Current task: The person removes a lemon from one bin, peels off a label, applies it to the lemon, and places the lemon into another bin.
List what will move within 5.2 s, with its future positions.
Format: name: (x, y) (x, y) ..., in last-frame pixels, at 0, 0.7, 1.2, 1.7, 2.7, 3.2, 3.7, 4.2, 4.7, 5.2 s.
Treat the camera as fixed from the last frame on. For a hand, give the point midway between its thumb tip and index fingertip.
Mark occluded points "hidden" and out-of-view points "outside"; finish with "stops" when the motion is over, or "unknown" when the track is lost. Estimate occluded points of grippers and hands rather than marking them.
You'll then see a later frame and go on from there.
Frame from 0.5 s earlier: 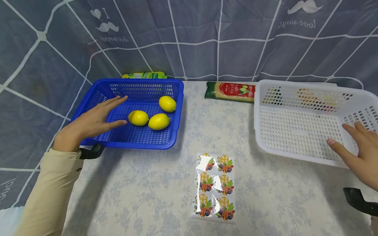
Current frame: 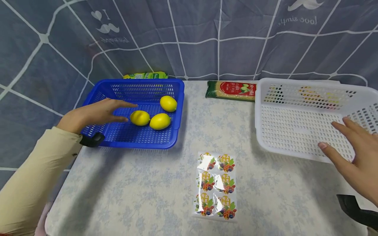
yellow lemon: (140, 118) (140, 118) (142, 118) (142, 118) (142, 113) (145, 108) (154, 109) (174, 106) (197, 112) (211, 121)
left hand: (131, 115) (142, 116) (142, 118) (141, 118) (140, 111) (142, 107) (150, 108) (170, 106) (194, 111) (210, 120)
right hand: (332, 129) (254, 152) (185, 134) (175, 136) (175, 136) (175, 136) (175, 135) (174, 140) (175, 154) (179, 195)

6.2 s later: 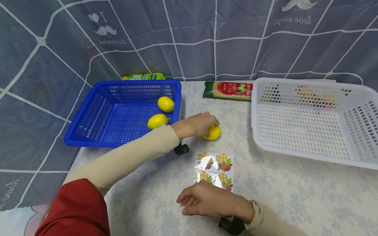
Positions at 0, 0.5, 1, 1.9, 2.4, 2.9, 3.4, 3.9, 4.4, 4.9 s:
left hand: (212, 131) (212, 128) (200, 146) (204, 158) stops
right hand: (178, 210) (177, 210) (187, 202) (213, 174) (218, 144) (212, 131) stops

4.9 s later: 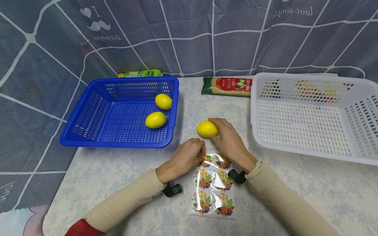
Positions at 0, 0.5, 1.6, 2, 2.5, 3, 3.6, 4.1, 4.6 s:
fruit-print sticker label: (206, 161) (206, 161) (204, 165) (204, 164) (204, 162) (205, 158) (202, 137) (204, 132) (203, 132)
left hand: (202, 157) (200, 158) (200, 161) (201, 160) (200, 159) (198, 159) (197, 139) (199, 127) (203, 124)

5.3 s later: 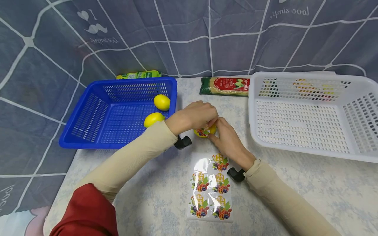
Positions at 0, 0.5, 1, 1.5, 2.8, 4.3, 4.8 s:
left hand: (205, 125) (206, 123) (208, 123) (209, 125) (201, 127) (199, 129) (198, 130)

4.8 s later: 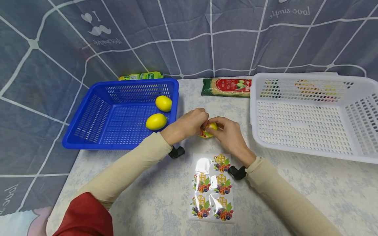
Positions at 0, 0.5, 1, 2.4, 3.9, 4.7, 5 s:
yellow lemon: (209, 130) (208, 128) (212, 126) (207, 132) (204, 137) stops
fruit-print sticker label: (206, 132) (205, 131) (211, 130) (208, 136) (205, 146) stops
left hand: (200, 131) (200, 129) (208, 129) (199, 133) (199, 136) (200, 137) (198, 134)
right hand: (205, 126) (209, 123) (210, 118) (205, 129) (203, 130) stops

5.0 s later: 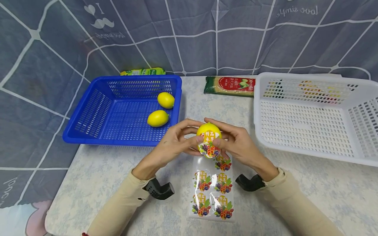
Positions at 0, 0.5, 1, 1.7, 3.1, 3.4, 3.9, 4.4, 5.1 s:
yellow lemon: (209, 137) (209, 138) (207, 137) (210, 135) (208, 137) (207, 136) (208, 136) (209, 139) (256, 101)
fruit-print sticker label: (210, 144) (209, 144) (207, 143) (211, 142) (208, 144) (207, 145) (208, 146) (210, 143) (254, 106)
left hand: (202, 132) (206, 140) (205, 139) (204, 135) (206, 134) (204, 135) (202, 133) (204, 125) (195, 143)
right hand: (207, 130) (206, 135) (209, 136) (206, 138) (202, 135) (201, 133) (206, 129) (211, 127) (255, 95)

